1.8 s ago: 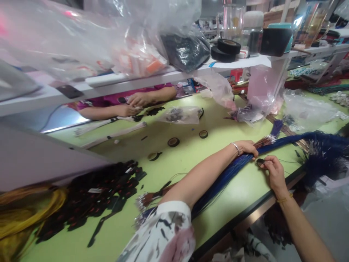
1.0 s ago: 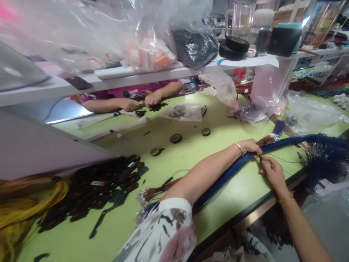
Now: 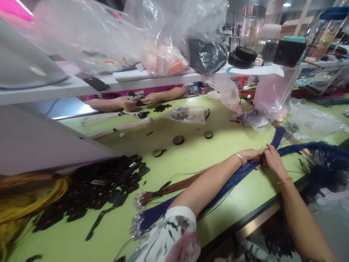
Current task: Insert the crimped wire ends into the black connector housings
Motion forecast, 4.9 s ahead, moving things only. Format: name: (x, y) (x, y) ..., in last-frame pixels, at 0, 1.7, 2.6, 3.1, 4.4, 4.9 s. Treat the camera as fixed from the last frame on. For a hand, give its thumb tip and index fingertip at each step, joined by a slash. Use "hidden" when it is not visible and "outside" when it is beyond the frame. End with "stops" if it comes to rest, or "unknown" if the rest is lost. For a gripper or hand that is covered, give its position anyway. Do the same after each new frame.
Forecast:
black tape roll: hidden (261, 165) (257, 184) (203, 142) (200, 145) (200, 145)
brown wire bundle: (194, 177) (194, 179) (201, 174) (195, 175) (195, 175) (192, 178)
indigo wire bundle: (164, 208) (169, 204) (183, 196) (189, 186) stops
teal-blue wire bundle: (232, 183) (228, 182) (231, 181) (202, 204) (205, 200) (201, 205)
thin dark cutter blade: hidden hidden hidden hidden (231, 122) (152, 181)
black tape binding strip: (160, 193) (157, 196) (159, 195) (154, 188) stops
left hand: (267, 151)/(264, 163) (258, 154)/(257, 158) (259, 164)/(256, 159) (249, 194)/(245, 172) (186, 227)/(173, 220) (142, 193)/(151, 187)
right hand: (266, 150)/(266, 144) (258, 167)/(263, 162) (254, 183)/(258, 193) (204, 146)/(206, 143) (232, 123)/(234, 124) (161, 179)/(165, 174)

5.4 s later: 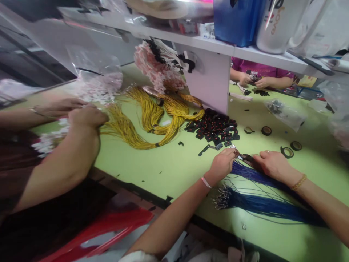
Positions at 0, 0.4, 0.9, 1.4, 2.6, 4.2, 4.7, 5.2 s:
brown wire bundle: (284, 182) (281, 178) (301, 188) (307, 191) (310, 194) (297, 176) (290, 173) (307, 181)
indigo wire bundle: (264, 179) (264, 179) (264, 179) (264, 179) (264, 179) (264, 179) (265, 170) (282, 184)
thin dark cutter blade: (248, 157) (267, 143) (275, 151) stops
black tape binding strip: (242, 156) (242, 156) (251, 151) (254, 148) (263, 142) (179, 151) (177, 148) (176, 153)
left hand: (234, 157)/(238, 156) (236, 156)/(238, 157) (245, 153)/(244, 151) (248, 149)/(251, 149) (260, 144)/(260, 142) (175, 153)/(173, 153) (172, 147)/(172, 147) (168, 142)/(165, 146)
right hand: (261, 162)/(258, 161) (269, 144)/(270, 143) (249, 155)/(252, 154) (254, 153)/(257, 153) (265, 148)/(265, 143) (254, 146)/(255, 140) (252, 168)/(249, 162) (268, 163)/(266, 156)

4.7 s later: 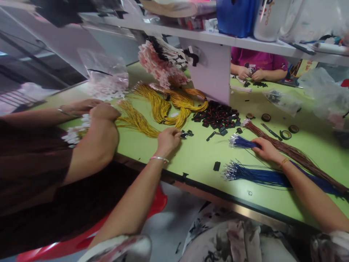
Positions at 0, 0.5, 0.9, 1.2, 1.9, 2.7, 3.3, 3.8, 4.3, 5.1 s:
brown wire bundle: (287, 150) (302, 156) (290, 151) stops
indigo wire bundle: (264, 148) (279, 153) stops
teal-blue wire bundle: (268, 177) (268, 177) (269, 182) (267, 178) (267, 171) (281, 174) stops
black connector housing: (216, 166) (216, 166) (216, 166) (216, 166) (216, 166) (219, 158) (232, 152) (241, 149) (241, 152) (241, 153)
left hand: (181, 134)/(181, 134) (178, 128)/(176, 132) (253, 201)/(256, 169) (250, 178)/(253, 170) (248, 178)/(249, 161) (219, 155)/(222, 154) (234, 152)/(235, 147) (244, 148)/(243, 140) (241, 150)/(243, 145) (241, 151)/(242, 148)
right hand: (253, 149)/(250, 144) (267, 142)/(265, 137) (267, 189)/(268, 176) (267, 182)/(268, 175) (276, 161)/(273, 159) (247, 158)/(247, 157) (252, 150)/(252, 152) (251, 152)/(253, 151) (248, 157)/(249, 162) (247, 159)/(248, 162)

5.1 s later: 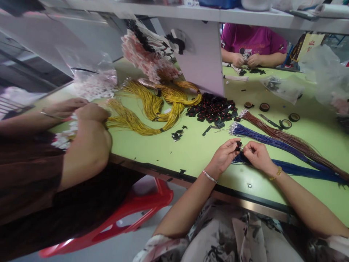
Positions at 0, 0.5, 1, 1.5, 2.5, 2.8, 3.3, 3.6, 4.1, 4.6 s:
left hand: (238, 144)/(239, 141) (241, 146)/(239, 144) (241, 145)/(239, 144) (244, 144)/(241, 141) (240, 144)/(240, 141) (241, 144)/(239, 141) (242, 144)/(240, 142) (244, 146)/(242, 142) (244, 145)/(242, 143) (245, 143)/(244, 141)
right hand: (245, 151)/(246, 155) (244, 151)/(244, 156) (247, 133)/(248, 133) (246, 129)/(249, 132) (248, 149)/(249, 151) (247, 149)/(248, 152) (246, 149)/(247, 152) (244, 152)/(247, 156) (257, 119)/(257, 122) (243, 119)/(245, 123)

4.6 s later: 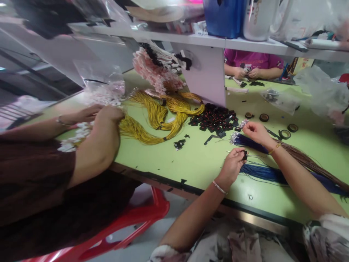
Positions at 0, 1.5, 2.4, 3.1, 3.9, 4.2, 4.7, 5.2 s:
black connector housing: (245, 155) (245, 158) (246, 190) stops
black connector housing: hidden hidden hidden (220, 134) (235, 153) (235, 154) stops
left hand: (246, 153)/(244, 151) (246, 154)/(244, 152) (232, 146)/(234, 146) (220, 136)/(222, 131) (234, 152)/(236, 148) (235, 153)/(236, 149) (238, 154)/(235, 151) (241, 157)/(238, 155)
right hand: (244, 130)/(246, 133) (249, 159)/(251, 162) (243, 156)/(242, 159) (245, 152)/(245, 153) (243, 157)/(244, 160) (242, 157)/(244, 160) (240, 157)/(242, 160) (231, 142)/(231, 143)

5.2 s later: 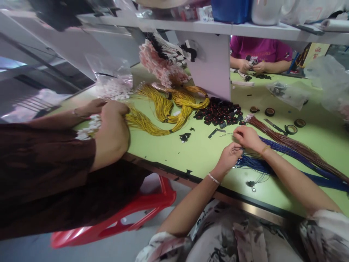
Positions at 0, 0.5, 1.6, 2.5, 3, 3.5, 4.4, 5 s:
right hand: (235, 136)/(235, 137) (236, 134)/(238, 137) (252, 152)/(253, 156) (250, 152)/(252, 157) (256, 128)/(256, 130) (248, 127)/(248, 130) (253, 150)/(255, 154) (251, 149)/(254, 153)

